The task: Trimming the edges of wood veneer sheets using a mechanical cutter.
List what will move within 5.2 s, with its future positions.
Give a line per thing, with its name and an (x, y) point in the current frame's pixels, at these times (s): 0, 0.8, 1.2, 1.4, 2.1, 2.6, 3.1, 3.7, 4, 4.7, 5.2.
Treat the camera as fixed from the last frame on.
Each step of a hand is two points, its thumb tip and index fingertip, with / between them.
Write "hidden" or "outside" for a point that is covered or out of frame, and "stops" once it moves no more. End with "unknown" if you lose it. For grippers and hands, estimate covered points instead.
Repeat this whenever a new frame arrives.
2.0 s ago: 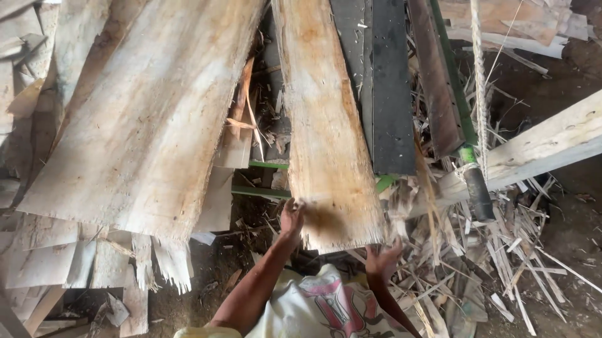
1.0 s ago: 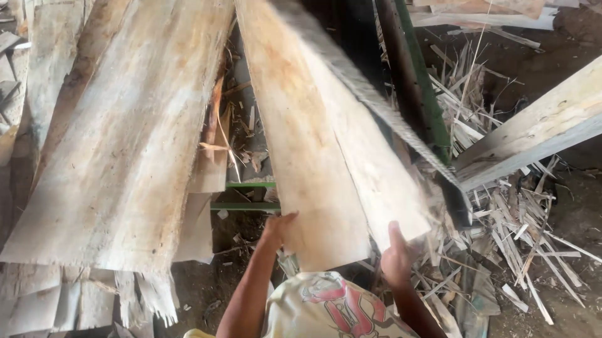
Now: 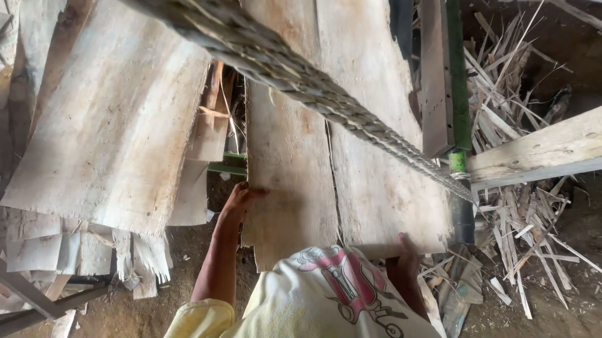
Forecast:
amber-stained veneer strip: (287, 131) (302, 115) (329, 121) (343, 128) (360, 122) (363, 102) (365, 95) (362, 103) (361, 105) (367, 99) (365, 92)
pale veneer strip with notched corner: (376, 117) (390, 125) (411, 144) (413, 150) (415, 163) (411, 135) (410, 105) (404, 111) hidden hidden hidden
green cutter blade lever with black handle: (450, 94) (450, 94) (450, 94) (450, 94) (450, 94) (446, 82) (437, 76) (431, 79) (420, 91) (425, 102) (419, 105)
left hand: (265, 194)/(260, 187) (286, 205)/(285, 196) (300, 205)/(300, 198) (308, 200)/(308, 196) (325, 206)/(325, 200) (331, 173)/(332, 168) (332, 170)/(335, 170) (338, 165)/(336, 161) (338, 164)/(335, 158) (341, 127)/(340, 124) (339, 124)/(340, 121)
right hand: (391, 249)/(403, 236) (416, 274)/(410, 269) (431, 279)/(424, 269) (435, 281)/(419, 273) (463, 235)/(448, 227) (438, 200)/(445, 187) (441, 191)/(444, 180) (444, 187)/(446, 178) (429, 202)/(437, 185) (433, 207)/(442, 187) (414, 207)/(422, 195)

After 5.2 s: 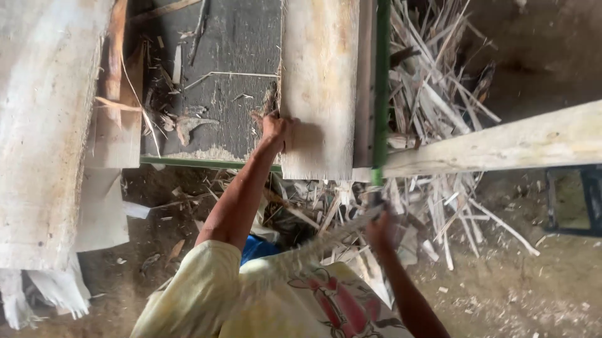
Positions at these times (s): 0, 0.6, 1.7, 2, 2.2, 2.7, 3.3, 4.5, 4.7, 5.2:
amber-stained veneer strip: (319, 80) (299, 100) (324, 93) (309, 80) (302, 87) (315, 91) (322, 80) (325, 76) (322, 77) (312, 80)
green cutter blade lever with black handle: (378, 103) (393, 117) (413, 103) (413, 103) (413, 103) (411, 101) (405, 99) (394, 96) (397, 96) (384, 101)
left hand: (290, 116)/(291, 113) (265, 142)/(267, 136) (346, 191)/(331, 173) (280, 202)/(259, 184) (277, 202)/(272, 180) (288, 211)/(282, 184) (300, 183)/(285, 158) (304, 141)/(292, 121) (300, 139)/(297, 123) (286, 162)/(281, 149)
right hand: (369, 212)/(377, 199) (387, 226)/(395, 205) (293, 234)/(290, 224) (298, 254)/(294, 239) (349, 241)/(343, 225) (410, 238)/(404, 217) (397, 232)/(404, 217) (388, 213)/(405, 195) (395, 210)/(403, 195) (378, 219)/(384, 201)

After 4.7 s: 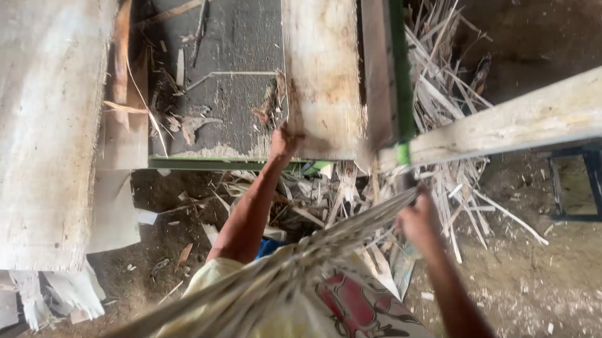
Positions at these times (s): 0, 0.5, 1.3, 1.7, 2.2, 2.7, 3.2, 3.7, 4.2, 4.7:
amber-stained veneer strip: (323, 75) (313, 78) (316, 108) (303, 97) (279, 124) (196, 129) outside hidden hidden hidden
green cutter blade lever with black handle: (395, 89) (383, 95) (392, 84) stops
left hand: (303, 136)/(299, 120) (289, 158)/(284, 146) (288, 191)/(287, 192) (284, 172)/(305, 163) (276, 174)/(274, 162) (192, 205)/(181, 188) outside (234, 213)/(236, 204) (292, 197)/(295, 196) (271, 202)/(271, 196)
right hand: (396, 201)/(404, 186) (380, 211)/(386, 194) (333, 231)/(340, 209) (327, 262)/(321, 240) (337, 256)/(348, 239) (317, 227)/(315, 219) outside (260, 229)/(252, 223) (309, 233)/(309, 223) (354, 153)/(349, 156)

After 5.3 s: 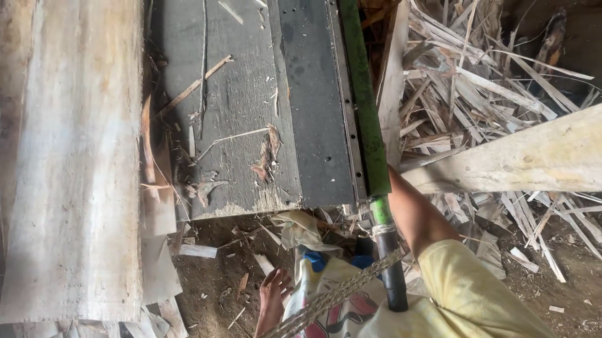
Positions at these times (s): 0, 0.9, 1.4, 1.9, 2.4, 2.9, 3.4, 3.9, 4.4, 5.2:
pale veneer strip with notched corner: (393, 80) (414, 93) (487, 108) (529, 114) (306, 138) (294, 137) (301, 150) (311, 151) (309, 161) (315, 149)
green cutter blade lever with black handle: (365, 113) (365, 113) (365, 113) (365, 113) (365, 113) (365, 113) (391, 115) (398, 117) (379, 123) (399, 136)
left hand: (278, 270)/(279, 265) (301, 251)/(302, 240) (319, 251)/(317, 232) (313, 235)/(341, 199) (280, 242)/(279, 225) (281, 233)/(284, 229) (287, 263)/(290, 245) (292, 266)/(297, 246) (309, 257)/(308, 240) (306, 212)/(303, 200)
right hand: (359, 136)/(360, 142) (437, 173)/(439, 168) (516, 179)/(529, 161) outside (394, 239)/(408, 212) (444, 276)/(432, 254) (408, 326)/(417, 276) outside/(421, 292) (397, 312)/(403, 283) (399, 295)/(411, 269)

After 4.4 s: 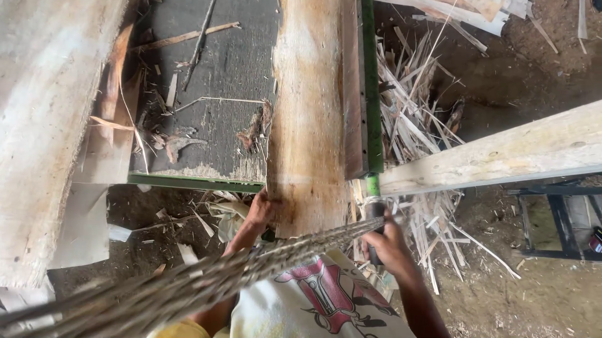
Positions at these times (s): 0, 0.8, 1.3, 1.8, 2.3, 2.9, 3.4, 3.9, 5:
pale veneer strip with notched corner: (309, 113) (313, 110) (302, 105) (287, 100) (283, 95) (298, 93) (311, 112) (313, 127) (313, 106)
green cutter blade lever with black handle: (366, 103) (377, 116) (361, 118) (370, 110) (371, 104) (372, 103) (378, 112) (377, 116) (362, 121)
left hand: (283, 203)/(284, 189) (287, 165)/(287, 154) (269, 169)/(272, 158) (305, 201)/(279, 169) (291, 192)/(285, 165) (261, 184)/(261, 168) (289, 223)/(280, 192) (292, 228)/(283, 198) (292, 167)/(285, 140)
right hand: (364, 232)/(371, 214) (368, 220)/(378, 204) (354, 227)/(355, 217) (365, 224)/(374, 212) (367, 224)/(375, 216) (369, 230)/(377, 219) (373, 241)/(377, 228) (381, 241)/(381, 225) (357, 233)/(368, 222)

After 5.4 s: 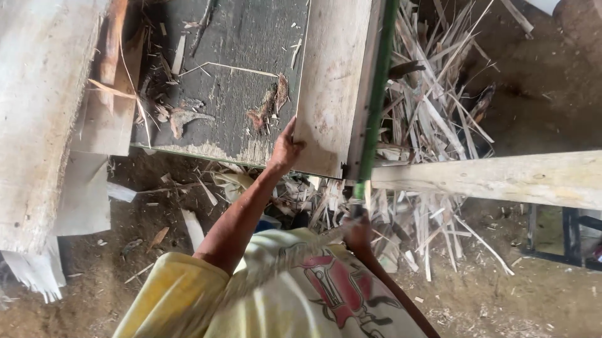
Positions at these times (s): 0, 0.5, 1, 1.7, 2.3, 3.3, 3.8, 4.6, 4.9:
pale veneer strip with notched corner: (329, 84) (305, 94) (327, 81) (253, 68) outside outside outside outside outside
green cutter blade lever with black handle: (373, 108) (384, 112) (401, 98) (401, 98) (401, 98) (401, 98) hidden hidden hidden
left hand: (302, 146)/(294, 117) (269, 173)/(267, 143) (303, 134)/(302, 132) (252, 154)/(253, 148) outside outside outside outside outside
right hand: (347, 221)/(353, 219) (360, 234)/(367, 230) (359, 232)/(347, 223) (315, 199)/(311, 197) (155, 193)/(151, 180) (120, 215)/(123, 207) (106, 222)/(107, 215) outside outside

